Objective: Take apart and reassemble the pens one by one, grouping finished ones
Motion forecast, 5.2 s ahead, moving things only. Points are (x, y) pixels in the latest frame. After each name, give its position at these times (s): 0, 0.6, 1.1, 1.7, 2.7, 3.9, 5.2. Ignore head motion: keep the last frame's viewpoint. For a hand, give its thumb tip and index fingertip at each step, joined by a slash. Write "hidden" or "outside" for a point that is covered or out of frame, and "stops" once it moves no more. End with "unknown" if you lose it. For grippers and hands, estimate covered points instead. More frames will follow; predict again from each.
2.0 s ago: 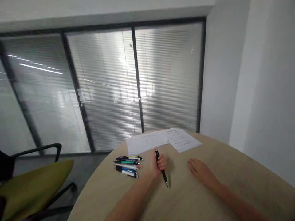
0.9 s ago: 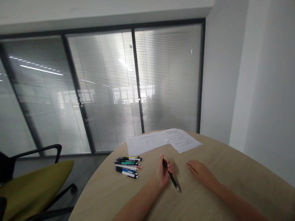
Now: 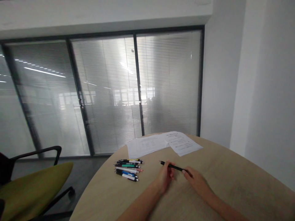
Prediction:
black pen: (175, 168) (177, 166) (174, 167) (158, 168) (172, 172) (177, 163) (179, 163)
left hand: (168, 160)/(174, 165) (171, 162)/(172, 165) (166, 159)/(168, 162) (152, 149)/(154, 160) (163, 153)/(168, 162) unknown
right hand: (183, 171)/(183, 175) (185, 169)/(182, 168) (183, 174)/(181, 175) (191, 166)/(189, 164) (182, 173)/(180, 179) (188, 167)/(187, 166) unknown

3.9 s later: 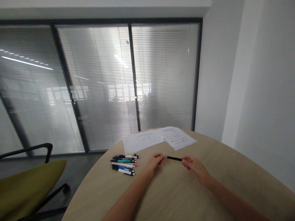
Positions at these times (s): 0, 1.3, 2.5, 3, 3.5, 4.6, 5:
black pen: (171, 158) (174, 158) (151, 162) (152, 162) (152, 162) (176, 158) (175, 158)

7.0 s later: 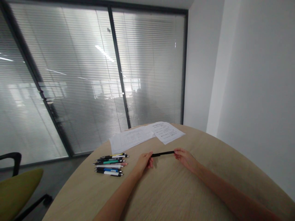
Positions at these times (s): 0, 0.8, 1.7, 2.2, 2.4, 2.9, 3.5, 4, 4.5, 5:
black pen: (162, 153) (163, 154) (163, 155) (161, 153) (160, 152) (159, 150) (160, 151) (161, 152) (160, 152) (156, 149)
silver pen tip cone: hidden hidden hidden hidden (175, 150) (180, 147) (205, 139) (207, 139) (196, 143) (177, 147)
left hand: (154, 151)/(153, 162) (154, 150)/(152, 162) (153, 149)/(152, 163) (151, 148)/(151, 162) (150, 148)/(150, 161) (149, 148)/(150, 159) (151, 149)/(151, 160) (151, 149)/(152, 160) (150, 148)/(151, 160) (147, 148)/(148, 158)
right hand: (174, 152)/(175, 151) (175, 150)/(173, 149) (174, 151)/(173, 152) (175, 153)/(174, 150) (175, 152)/(174, 150) (180, 148)/(179, 147) (206, 142)/(203, 139) (209, 142)/(206, 140) (197, 144)/(195, 144) (179, 149)/(176, 148)

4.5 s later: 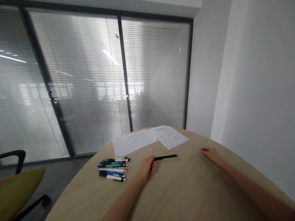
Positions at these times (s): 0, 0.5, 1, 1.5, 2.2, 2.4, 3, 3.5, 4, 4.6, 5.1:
black pen: (165, 157) (160, 154) (156, 152) (161, 156) (161, 157) (161, 158) (162, 159) (162, 158) (162, 158) (160, 155) (160, 158)
silver pen tip cone: (201, 149) (181, 153) (181, 149) (175, 154) (175, 155) (175, 156) hidden hidden hidden hidden hidden
thin dark pen refill: hidden hidden hidden hidden hidden hidden hidden hidden hidden (176, 153) (174, 159)
left hand: (154, 153)/(155, 165) (151, 152)/(152, 163) (148, 151)/(149, 162) (151, 153)/(151, 165) (150, 152)/(150, 166) (150, 152)/(151, 166) (151, 153)/(151, 166) (152, 154)/(151, 166) (152, 154)/(151, 166) (149, 152)/(149, 165) (149, 153)/(149, 165)
right hand: (202, 151)/(200, 151) (183, 155)/(180, 153) (183, 153)/(179, 150) (176, 156)/(173, 155) (177, 156)/(174, 157) (177, 157)/(175, 158) (177, 157)/(175, 159) (178, 157)/(176, 158) (178, 156)/(176, 158) (180, 152)/(177, 152) (176, 159)/(175, 160)

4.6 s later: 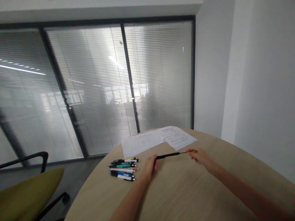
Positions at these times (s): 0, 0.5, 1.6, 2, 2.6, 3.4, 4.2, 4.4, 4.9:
thin dark pen refill: (183, 153) (182, 159) (184, 156) (184, 154) (183, 149) (182, 147) (185, 153) (186, 155) (188, 154)
right hand: (188, 153)/(185, 152) (184, 160)/(183, 160) (187, 156)/(183, 156) (189, 154)/(185, 151) (194, 152)/(190, 151) (187, 156)/(186, 156) (191, 156)/(188, 154) (192, 155)/(191, 157) (194, 158)/(195, 162)

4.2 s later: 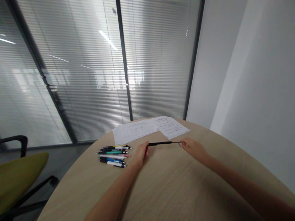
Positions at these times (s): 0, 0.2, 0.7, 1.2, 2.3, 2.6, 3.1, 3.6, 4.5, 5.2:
black pen: (159, 143) (159, 144) (157, 140) (157, 141) (160, 144) (158, 141) (154, 137) stops
silver pen tip cone: (180, 145) (180, 145) (180, 145) (180, 145) (180, 145) (180, 145) hidden hidden (168, 137) (170, 138)
black pen grip sleeve: hidden hidden hidden hidden (182, 149) (182, 146) (172, 143) (168, 144) stops
right hand: (182, 145)/(180, 144) (183, 145)/(182, 146) (185, 147)/(185, 151) (174, 147)/(175, 151) (183, 151)/(179, 149) (185, 145)/(180, 144) (174, 141)/(171, 140) (170, 143)/(166, 139) (170, 143)/(166, 138) (172, 144)/(169, 139)

